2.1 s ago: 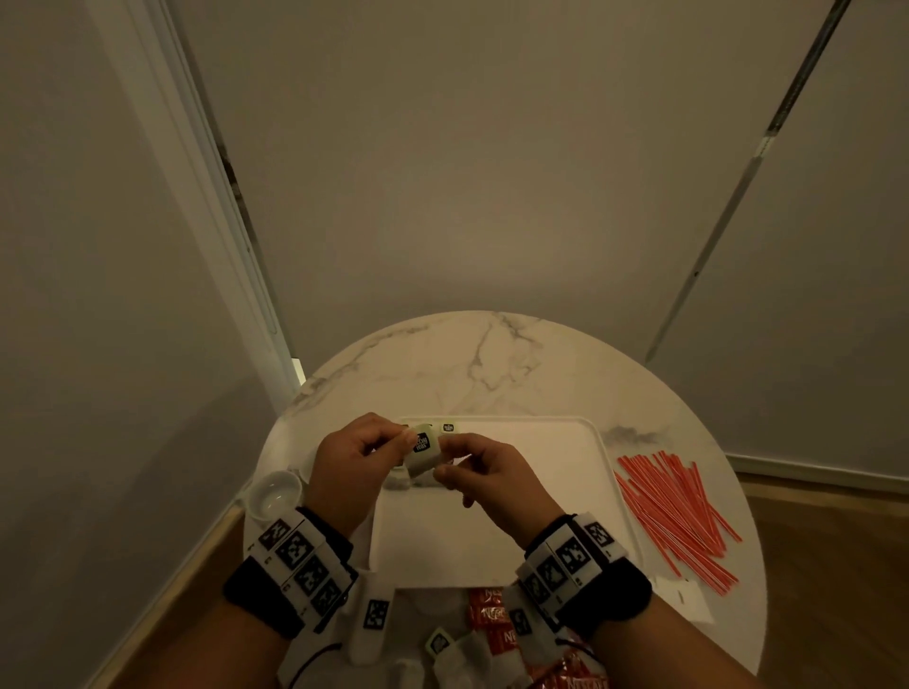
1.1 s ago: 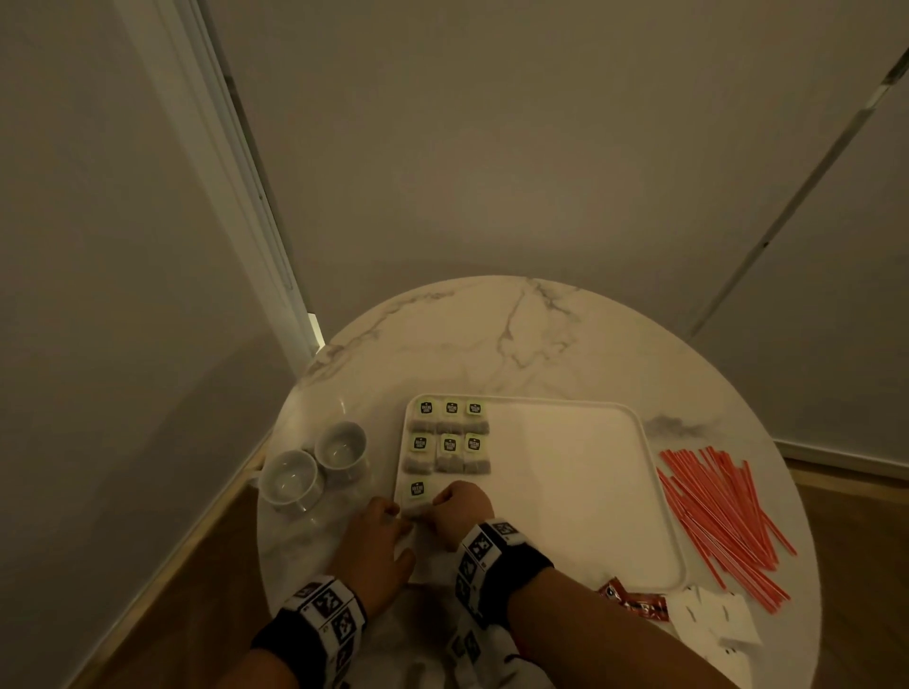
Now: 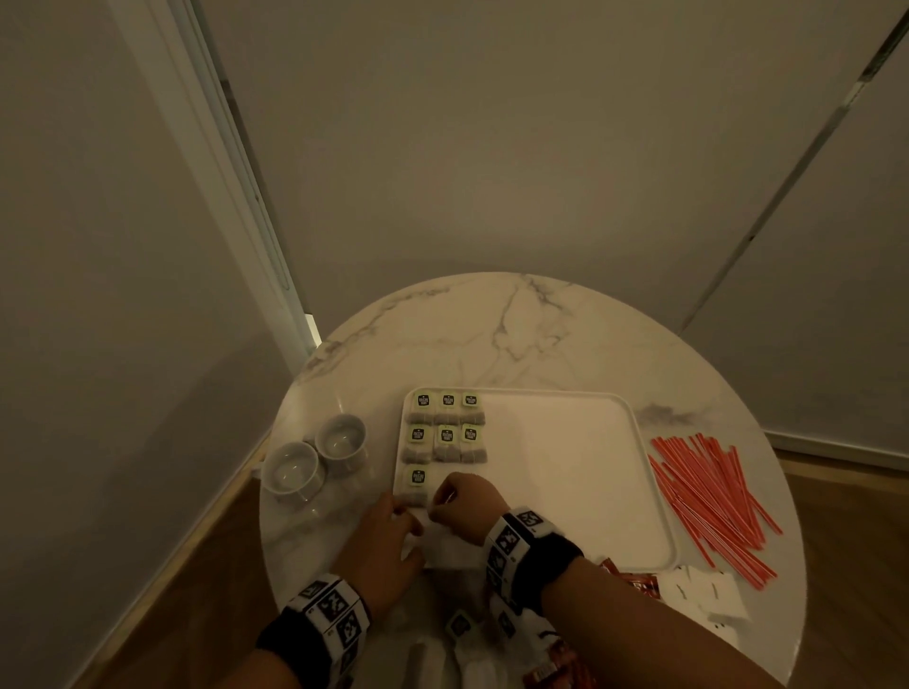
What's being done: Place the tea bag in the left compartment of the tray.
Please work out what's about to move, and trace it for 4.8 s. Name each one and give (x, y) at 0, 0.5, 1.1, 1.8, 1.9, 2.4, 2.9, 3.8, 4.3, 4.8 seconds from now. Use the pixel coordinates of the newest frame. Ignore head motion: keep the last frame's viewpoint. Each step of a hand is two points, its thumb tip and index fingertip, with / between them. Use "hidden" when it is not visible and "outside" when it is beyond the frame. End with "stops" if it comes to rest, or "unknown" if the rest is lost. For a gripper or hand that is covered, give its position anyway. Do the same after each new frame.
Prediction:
tea bag with green tag: hidden hidden (478, 512) (484, 476) (485, 472) (488, 457) (477, 446) (478, 469) (483, 435) (515, 440)
left hand: (426, 540)/(427, 521) (429, 672)/(425, 644) (464, 538)/(481, 493) (469, 456)/(482, 463) (474, 449)/(484, 454) (460, 431)/(480, 426) (465, 435)/(465, 448) (469, 433)/(462, 423) (488, 458)/(479, 402) (510, 512)/(514, 490)
right hand: (430, 509)/(435, 503) (478, 633)/(472, 612) (469, 542)/(469, 518) (499, 491)/(500, 456) (496, 491)/(497, 457) (504, 474)/(507, 458) (486, 487)/(497, 462) (485, 482)/(483, 457) (500, 431)/(485, 438) (525, 421)/(536, 449)

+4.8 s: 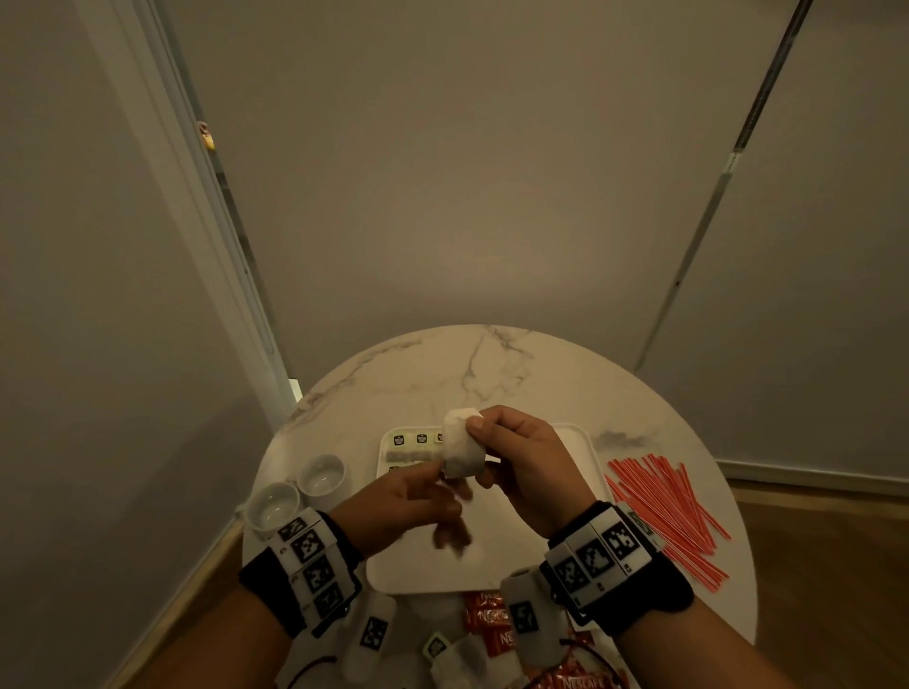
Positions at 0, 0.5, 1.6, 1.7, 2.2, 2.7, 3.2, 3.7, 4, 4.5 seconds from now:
tea bag with green tag: (462, 443) (469, 494) (453, 480) (452, 485) (442, 451) (448, 453) (455, 454) (456, 458) (454, 448) (471, 459)
left hand: (462, 506)/(469, 493) (455, 438)/(463, 460) (395, 372)/(409, 388) (401, 372)/(415, 390) (433, 544)/(461, 552) (452, 477)/(443, 458) (451, 476)/(458, 475) (452, 480)/(442, 496) (448, 466)/(447, 466) (449, 479)/(456, 443)
right hand: (467, 424)/(475, 444) (460, 461)/(461, 477) (447, 476)/(438, 451) (442, 475)/(438, 466) (458, 433)/(449, 434) (466, 434)/(460, 435) (470, 433)/(470, 439) (463, 439)/(460, 441) (464, 437)/(467, 450) (473, 449)/(470, 434)

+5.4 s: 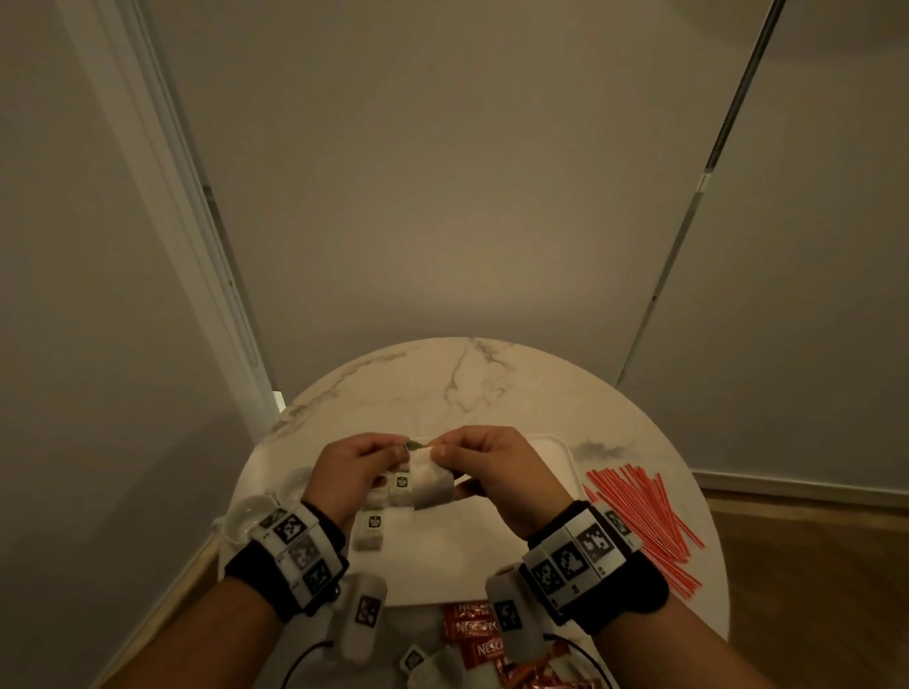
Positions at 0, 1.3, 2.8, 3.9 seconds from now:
tea bag with green tag: (430, 479) (426, 475) (401, 528) (399, 527)
left hand: (399, 454)/(410, 448) (417, 465)/(434, 468) (398, 523)/(410, 528) (373, 551)/(373, 535)
right hand: (437, 449)/(428, 456) (440, 447)/(427, 444) (412, 517)/(412, 524) (409, 522)/(417, 524)

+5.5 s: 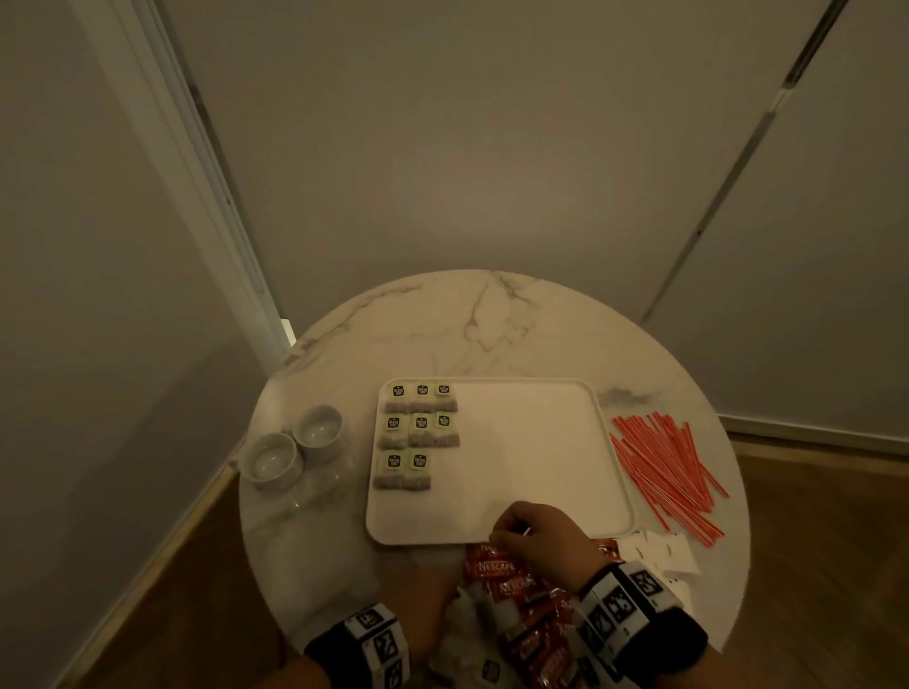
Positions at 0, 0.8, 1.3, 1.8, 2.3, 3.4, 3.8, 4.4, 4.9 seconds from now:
tea bag with green tag: hidden (469, 584) (494, 496) (473, 464) (438, 478) (459, 475) (492, 416) (492, 435) (490, 454)
left hand: (449, 597)/(459, 581) (453, 574)/(451, 565) (449, 518)/(456, 491) (489, 474)/(495, 425) (461, 420)/(464, 429) (447, 387)/(455, 399) (512, 478)/(505, 488) (463, 457)/(482, 466) (478, 394)/(497, 374)
right hand: (491, 532)/(494, 536) (486, 543)/(484, 537) (499, 504)/(508, 507) (505, 478)/(502, 471) (473, 477)/(464, 478) (467, 462)/(468, 472) (504, 387)/(480, 407) (506, 399)/(496, 417) (497, 422)/(487, 446)

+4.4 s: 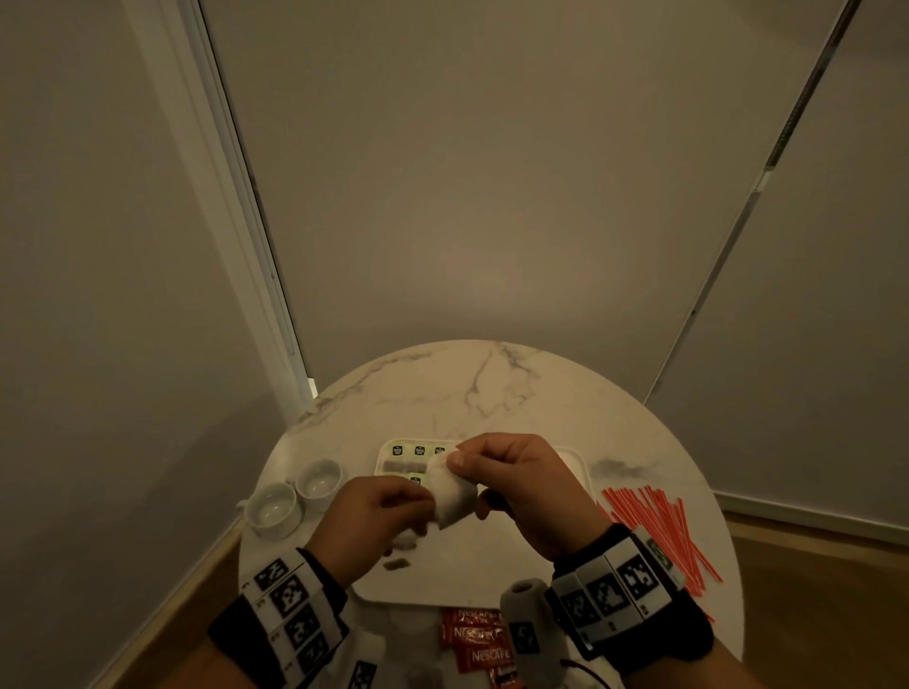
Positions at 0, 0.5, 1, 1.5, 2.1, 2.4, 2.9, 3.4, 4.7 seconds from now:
tea bag with green tag: (450, 490) (443, 506) (442, 495) (428, 484) (433, 526) stops
tea bag with green tag: (426, 687) (426, 687) (426, 687) (426, 687) (426, 687) (426, 687) (426, 687) (426, 687) (425, 484)
left hand: (426, 509)/(438, 518) (434, 451)/(446, 434) (420, 453)/(439, 431) (416, 471)/(424, 476) (413, 533)/(412, 523) (384, 550)/(389, 552) (389, 558)/(397, 565) (393, 556)/(402, 565) (421, 465)/(421, 465)
right hand: (457, 457)/(447, 472) (452, 477)/(443, 499) (457, 469)/(451, 484) (433, 503)/(436, 499) (428, 552)/(442, 547) (438, 547)/(445, 544) (433, 541)/(440, 552) (440, 546)/(445, 556) (431, 473)/(406, 491)

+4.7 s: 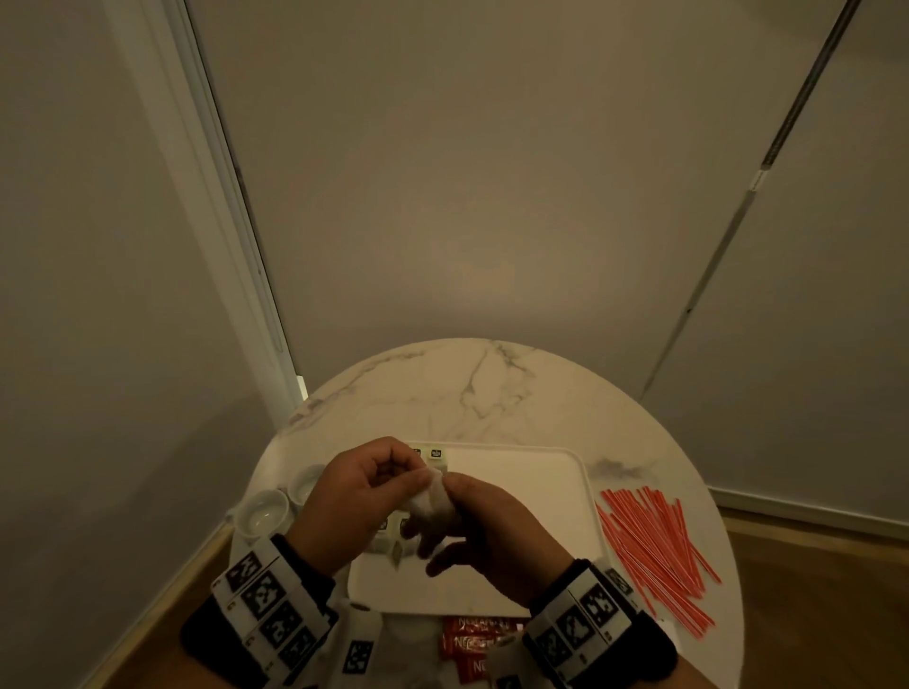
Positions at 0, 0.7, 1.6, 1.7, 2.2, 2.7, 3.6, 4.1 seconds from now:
tea bag with green tag: (430, 497) (431, 494) (461, 466) (467, 452) (470, 435) (437, 495) (434, 494) (424, 495)
left hand: (424, 476)/(425, 476) (423, 453)/(430, 456) (454, 509)/(443, 494) (443, 524)/(439, 497) (444, 545)/(459, 540) (407, 477)/(429, 461) (412, 472)/(430, 447) (412, 481)/(431, 486)
right hand: (436, 485)/(409, 503) (436, 488)/(434, 495) (467, 443)/(462, 465) (480, 434)/(470, 451) (490, 422)/(471, 425) (450, 462)/(428, 475) (451, 470)/(441, 486) (435, 486)/(431, 477)

